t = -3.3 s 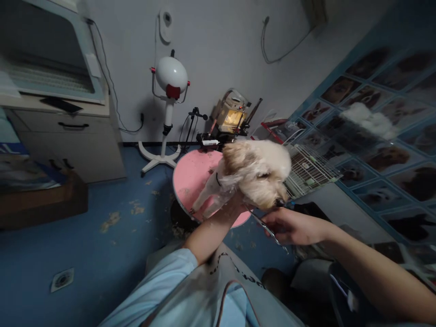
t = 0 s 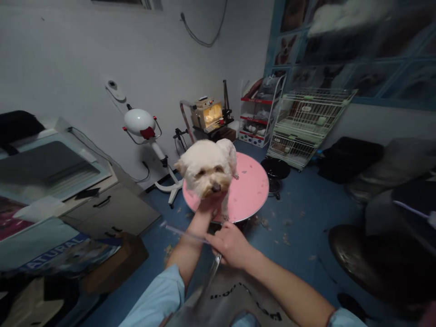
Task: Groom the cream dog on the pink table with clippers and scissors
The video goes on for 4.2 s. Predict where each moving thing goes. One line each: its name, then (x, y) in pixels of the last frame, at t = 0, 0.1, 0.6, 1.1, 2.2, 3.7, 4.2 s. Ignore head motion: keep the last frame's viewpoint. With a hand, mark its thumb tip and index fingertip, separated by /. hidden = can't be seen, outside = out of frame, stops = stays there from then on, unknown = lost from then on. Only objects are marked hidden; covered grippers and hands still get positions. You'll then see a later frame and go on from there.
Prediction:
silver grooming scissors: (214, 270) (216, 273) (228, 249) (238, 229) hidden hidden hidden
purple grooming comb: (187, 234) (197, 231) (258, 206) (236, 188) hidden (233, 178) (229, 176)
right hand: (214, 243)/(205, 235) (220, 237)/(212, 228) (253, 212)/(251, 204) (242, 201)/(233, 194) unknown

